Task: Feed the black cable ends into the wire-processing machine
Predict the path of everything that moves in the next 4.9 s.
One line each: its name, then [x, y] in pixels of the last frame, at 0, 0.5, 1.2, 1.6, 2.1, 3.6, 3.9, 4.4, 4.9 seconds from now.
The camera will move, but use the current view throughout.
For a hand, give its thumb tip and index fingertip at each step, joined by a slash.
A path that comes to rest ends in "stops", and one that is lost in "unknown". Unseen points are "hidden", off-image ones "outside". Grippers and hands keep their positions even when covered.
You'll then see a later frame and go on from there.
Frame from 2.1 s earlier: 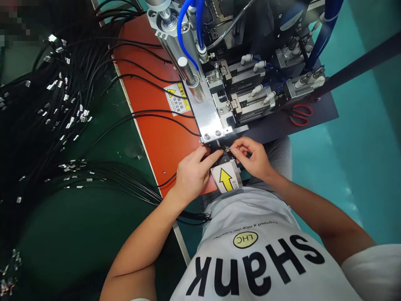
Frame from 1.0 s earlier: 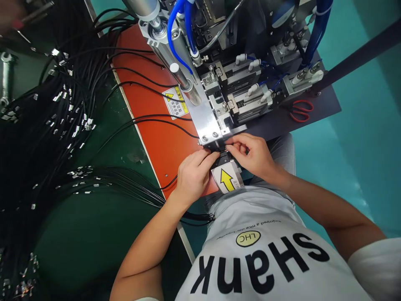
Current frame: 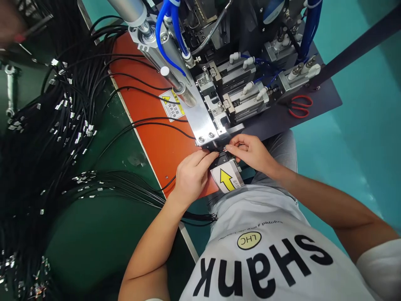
black cable: [169, 183] [169, 183] [169, 185] [171, 188] [163, 155] [161, 143] stops
black cable: hidden hidden hidden hidden hidden [105, 218] [150, 195] [153, 203] [167, 203]
left hand: [208, 161]/[218, 155] [208, 162]/[220, 154] [209, 162]/[217, 155] [208, 167]/[213, 155] [196, 181]/[198, 161] [175, 238]/[176, 236] [212, 204]/[217, 197] [210, 187]/[211, 180] [216, 184]/[223, 175]

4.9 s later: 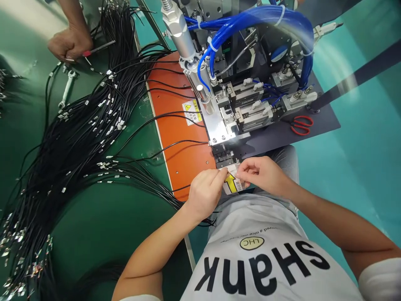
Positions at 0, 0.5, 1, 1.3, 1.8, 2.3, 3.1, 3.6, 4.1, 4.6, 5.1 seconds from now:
black cable: [180, 188] [180, 188] [179, 187] [180, 187] [180, 186] [180, 186] [181, 186] [180, 186] [181, 186] [180, 182] [180, 174]
left hand: [222, 179]/[229, 171] [226, 180]/[231, 174] [225, 179]/[229, 173] [227, 177]/[231, 170] [230, 172]/[229, 172] [228, 170]/[227, 170] [228, 169]/[227, 171] [230, 170]/[228, 172] [232, 171]/[229, 172] [222, 171]/[224, 167] [214, 163]/[223, 156]
right hand: [237, 176]/[240, 178] [234, 173]/[235, 170] [232, 176]/[233, 172] [230, 174]/[233, 174] [230, 175]/[235, 175] [228, 173]/[233, 174] [232, 170]/[232, 169] [233, 170]/[232, 170] [233, 168]/[233, 170] [237, 157]/[239, 160] [231, 150]/[234, 153]

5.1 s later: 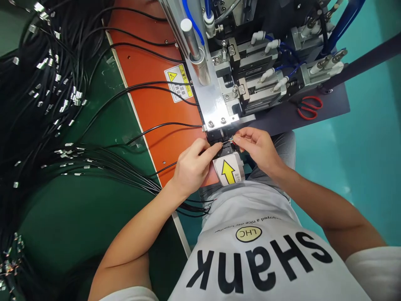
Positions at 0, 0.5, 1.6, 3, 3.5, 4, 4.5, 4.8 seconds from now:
black cable: [165, 168] [166, 167] [167, 165] [165, 160] [165, 161] [165, 162] [163, 166] [172, 147]
left hand: [211, 153]/[222, 145] [212, 152]/[223, 144] [215, 152]/[225, 142] [215, 152]/[224, 144] [215, 151]/[222, 146] [215, 150]/[221, 145] [206, 159]/[214, 148] [201, 169]/[208, 150]

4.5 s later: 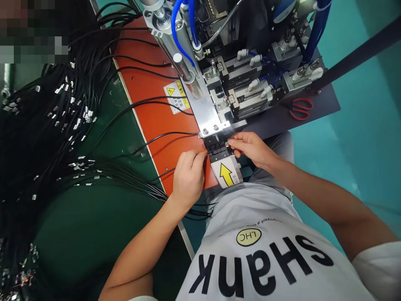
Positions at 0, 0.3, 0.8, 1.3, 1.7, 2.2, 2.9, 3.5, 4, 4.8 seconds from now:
black cable: [166, 172] [174, 154] [165, 139] [163, 130] stops
black cable: hidden hidden hidden hidden [150, 203] [125, 213] [161, 199] [164, 193] stops
left hand: [204, 163]/[211, 153] [200, 173]/[205, 155] [192, 166]/[200, 149] [178, 158]/[188, 145] [190, 226]/[185, 226] [183, 222]/[185, 221] [210, 180]/[215, 172] [220, 173]/[224, 172] [219, 175]/[223, 172] [222, 171]/[223, 169]
right hand: [226, 141]/[231, 147] [226, 141]/[230, 146] [249, 138]/[243, 145] [255, 146]/[248, 150] [263, 151]/[257, 151] [269, 154]/[262, 153] [229, 173]/[226, 164] [232, 165]/[232, 165] [229, 168]/[230, 162] [226, 171]/[228, 173]

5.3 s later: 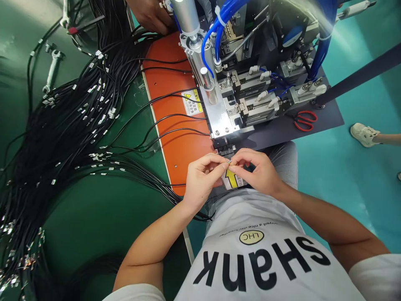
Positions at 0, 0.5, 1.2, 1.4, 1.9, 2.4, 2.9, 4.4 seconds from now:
black cable: [177, 185] [177, 186] [177, 186] [177, 186] [177, 178] [181, 164] [181, 163] [181, 160]
left hand: [228, 165]/[228, 165] [230, 164]/[228, 166] [230, 164]/[228, 166] [230, 164]/[229, 166] [223, 164]/[224, 163] [217, 157]/[227, 151] [218, 156]/[228, 150] [220, 154]/[228, 149]
right hand: [232, 168]/[232, 171] [237, 163]/[231, 159] [235, 165]/[229, 163] [232, 164]/[230, 164] [239, 153]/[240, 156] [234, 145]/[238, 148] stops

